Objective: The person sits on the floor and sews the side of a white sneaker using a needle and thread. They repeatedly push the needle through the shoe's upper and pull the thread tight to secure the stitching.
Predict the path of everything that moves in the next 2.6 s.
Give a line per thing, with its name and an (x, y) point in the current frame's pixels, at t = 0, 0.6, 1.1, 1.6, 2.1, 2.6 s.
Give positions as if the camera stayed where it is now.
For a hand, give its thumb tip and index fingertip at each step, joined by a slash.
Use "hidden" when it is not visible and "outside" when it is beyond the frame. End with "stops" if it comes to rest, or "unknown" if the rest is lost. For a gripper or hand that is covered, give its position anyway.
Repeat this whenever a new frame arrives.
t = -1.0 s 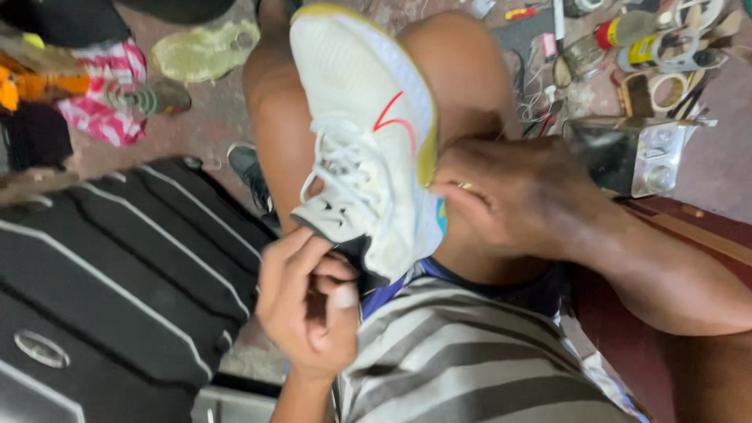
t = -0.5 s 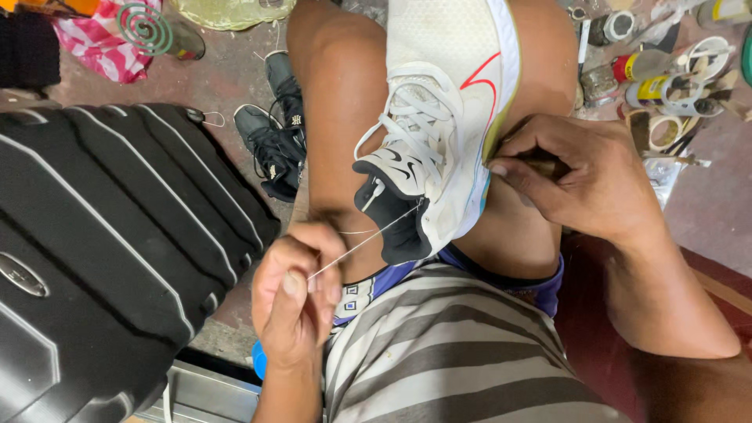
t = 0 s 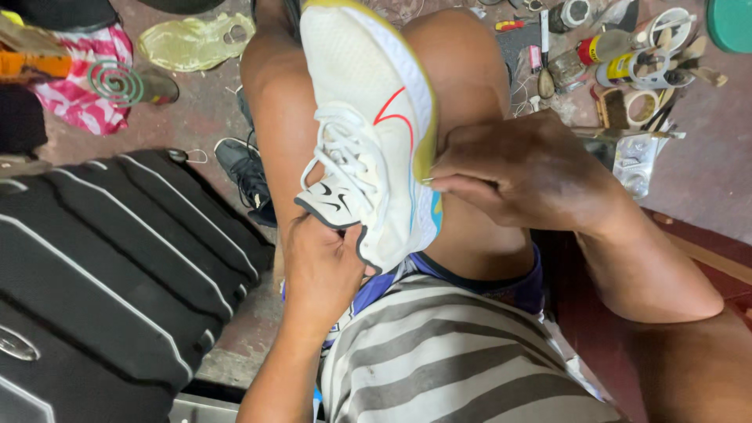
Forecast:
white sneaker with red swoosh: (371, 139) (373, 136) (379, 144) (370, 138) (371, 133) (381, 117)
sewing awl needle: (452, 181) (442, 186) (433, 190) (471, 170) (496, 173) (450, 175)
left hand: (363, 216)/(374, 224) (365, 214)/(375, 202) (363, 222)/(377, 209) (368, 220)/(378, 212) (370, 256)/(353, 245) (432, 182)/(432, 176)
right hand: (436, 193)/(437, 178) (445, 190)/(454, 184) (461, 207)/(444, 185) (438, 194)/(496, 164) (477, 178)/(527, 168) (458, 214)/(475, 167)

